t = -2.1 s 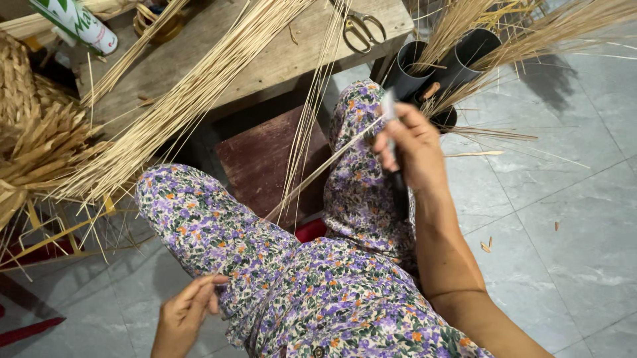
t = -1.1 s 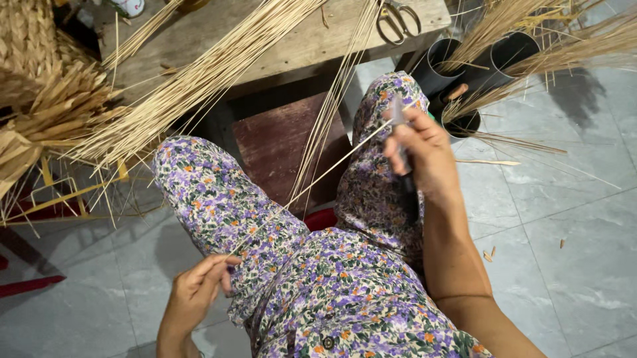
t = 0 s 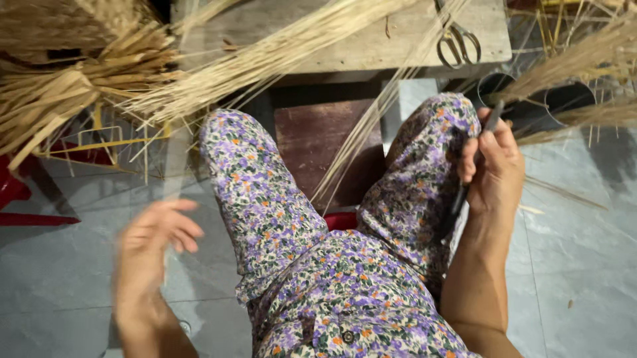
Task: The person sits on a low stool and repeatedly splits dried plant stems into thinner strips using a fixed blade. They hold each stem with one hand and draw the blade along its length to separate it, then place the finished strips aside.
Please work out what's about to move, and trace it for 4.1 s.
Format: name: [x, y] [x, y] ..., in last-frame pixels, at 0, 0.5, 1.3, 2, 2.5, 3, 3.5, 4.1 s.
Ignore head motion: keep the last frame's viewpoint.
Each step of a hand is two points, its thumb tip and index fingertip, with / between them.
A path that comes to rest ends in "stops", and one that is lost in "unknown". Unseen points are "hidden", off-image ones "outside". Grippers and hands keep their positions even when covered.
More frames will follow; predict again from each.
black-handled knife: [471, 173] [394, 207] [378, 188] [411, 174] [459, 171] [401, 186] [474, 165] [403, 175]
thin dried plant stem: [174, 169] [57, 106] [341, 154] [340, 170] [291, 162] [346, 164] [287, 167] [341, 162]
left hand: [173, 215]/[188, 207] outside [299, 186]/[298, 171] [279, 217]/[285, 208] [253, 215]/[261, 205] [279, 214]/[289, 208] [245, 215]/[255, 207] [277, 206]/[286, 202]
right hand: [485, 132]/[479, 115] [380, 182]/[362, 170] [364, 160]/[354, 141] [407, 136]/[398, 126] [459, 129]/[454, 108] [389, 152]/[381, 142] [480, 117]/[474, 101] [393, 142]/[383, 133]

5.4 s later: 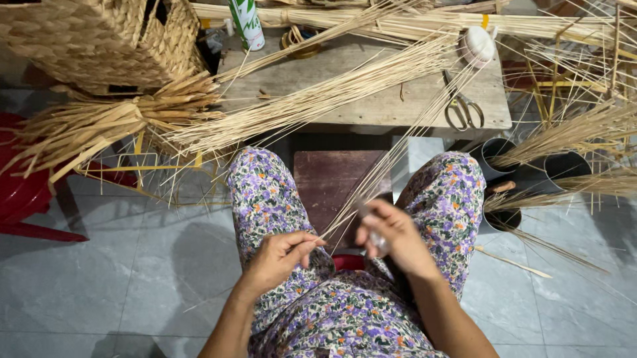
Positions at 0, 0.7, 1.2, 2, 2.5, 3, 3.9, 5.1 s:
black-handled knife: [384, 251] [375, 256] [501, 221] [427, 193] [426, 194] [427, 185] [427, 190] [430, 195]
thin dried plant stem: [353, 214] [367, 206] [384, 159] [404, 104] hidden hidden hidden hidden
left hand: [312, 244]/[321, 243] [314, 236]/[325, 233] [252, 228]/[265, 226] [388, 135]/[390, 129] [390, 153]/[389, 140] [320, 91]/[317, 88] [311, 97]/[311, 95] [362, 132]/[359, 137]
right hand: [371, 216]/[359, 207] [361, 229]/[349, 208] [531, 175]/[529, 161] [431, 158]/[422, 149] [429, 163]/[418, 155] [428, 160]/[417, 152] [429, 162]/[418, 154] [430, 159]/[420, 146]

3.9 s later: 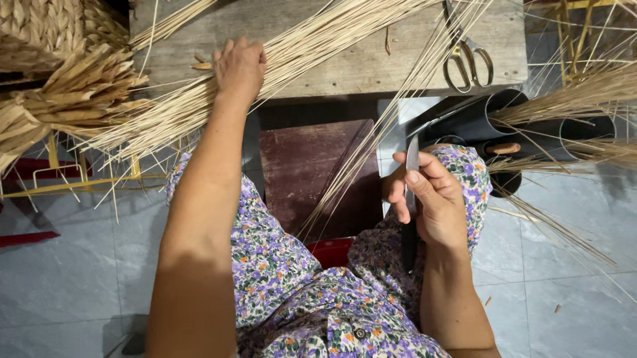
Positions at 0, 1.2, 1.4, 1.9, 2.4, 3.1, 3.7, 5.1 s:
black-handled knife: [410, 207] [414, 206] [402, 219] [371, 249] [445, 244] [367, 295] [433, 258] [477, 243]
thin dried plant stem: hidden hidden [384, 171] [333, 217] [322, 252] [355, 232] [328, 261] [327, 259]
left hand: [264, 60]/[263, 58] [328, 129]/[325, 132] [352, 192]/[349, 186] [296, 247]/[299, 242] [234, 293]/[239, 284] [284, 275]/[288, 268] [265, 290]/[269, 283] [269, 287]/[272, 280]
right hand: [412, 171]/[399, 157] [414, 164]/[402, 143] [392, 185]/[382, 154] [358, 211]/[346, 197] [457, 205]/[447, 187] [346, 264]/[333, 235] [435, 222]/[424, 208] [500, 200]/[488, 201]

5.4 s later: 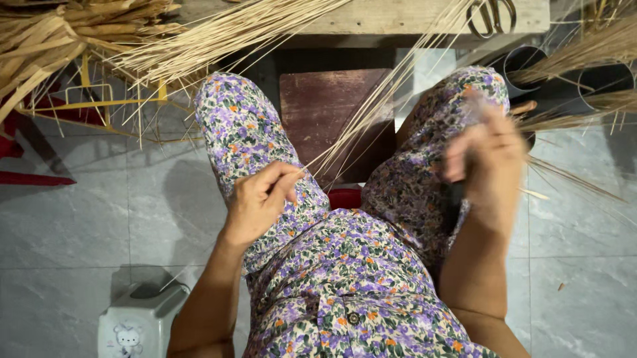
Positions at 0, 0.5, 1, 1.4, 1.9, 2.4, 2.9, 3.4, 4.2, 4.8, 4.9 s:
black-handled knife: [466, 169] [426, 167] [508, 157] [376, 190] [493, 144] [417, 164] [425, 159] [455, 158] [390, 177] [400, 190] [405, 199]
thin dried plant stem: [333, 147] [351, 156] [287, 157] [351, 139] [376, 107] [368, 123] [338, 148] [309, 160] [331, 137] [337, 143] [379, 136]
left hand: [295, 174]/[301, 174] [285, 190]/[293, 192] [241, 194]/[248, 193] [311, 165]/[314, 155] [230, 134]/[227, 129] [306, 149]/[308, 143] [265, 181]/[272, 174] [242, 193]/[249, 185] [342, 138]/[348, 129] [376, 137]/[377, 124] [384, 140]/[386, 126]
right hand: [476, 125]/[474, 98] [425, 129]/[419, 123] [536, 106]/[530, 95] [360, 154]/[348, 134] [512, 102]/[507, 88] [418, 118]/[413, 99] [425, 117]/[417, 100] [468, 112]/[463, 89] [379, 152]/[370, 119] [400, 157]/[390, 121] [413, 155]/[394, 125]

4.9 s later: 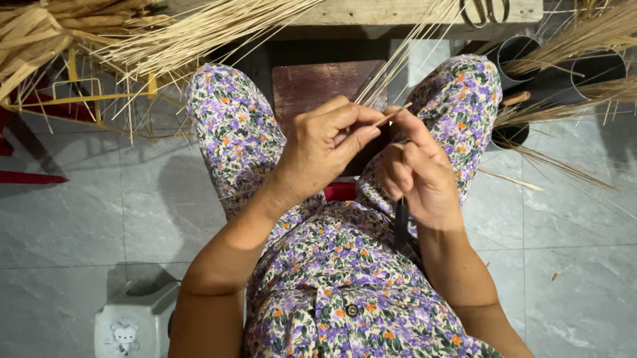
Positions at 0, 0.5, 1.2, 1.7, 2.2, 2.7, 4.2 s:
black-handled knife: [400, 189] [412, 195] [408, 196] [406, 196] [405, 196] [405, 196] [400, 197]
thin dried plant stem: [373, 125] [325, 170] [296, 196] [291, 195] [290, 196] [289, 195] [294, 188]
left hand: [378, 130]/[380, 114] [381, 151]/[393, 123] [379, 152]/[393, 126] [379, 146]/[390, 124] [377, 146]/[391, 124] [378, 147]/[390, 127] [378, 136]/[376, 124]
right hand: [408, 144]/[389, 114] [435, 164]/[413, 124] [429, 161]/[406, 125] [426, 163]/[404, 129] [424, 162]/[404, 133] [422, 160]/[405, 137] [405, 149]/[389, 127]

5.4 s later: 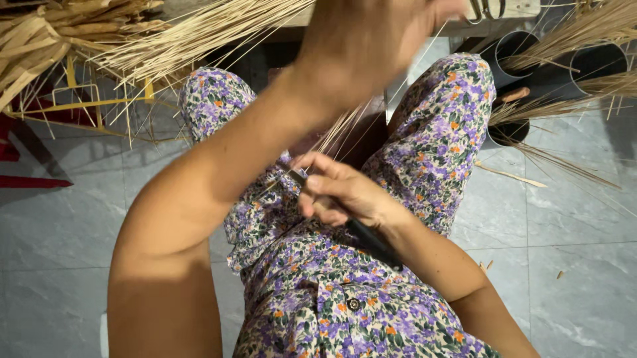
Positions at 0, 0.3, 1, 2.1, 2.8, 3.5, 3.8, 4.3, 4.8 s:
black-handled knife: [340, 217] [388, 177] [360, 200] [385, 168] [349, 206] [385, 188] [385, 181] [387, 174] [379, 171]
thin dried plant stem: [343, 124] [345, 121] [371, 87] [391, 73] [375, 68] [337, 87] [337, 104] [362, 92] [337, 84]
thin split plant strip: hidden hidden hidden hidden hidden [349, 71] [355, 86] [379, 137] [375, 144]
left hand: [438, 47]/[419, 39] [396, 82]/[395, 65] unknown
right hand: [314, 173]/[300, 162] [375, 126]/[364, 111] [331, 153]/[318, 144] [365, 118]/[355, 105] [309, 171]/[296, 165] [368, 146]/[347, 144] [372, 132]/[352, 129] [379, 130]/[355, 121] [368, 125]/[354, 115]

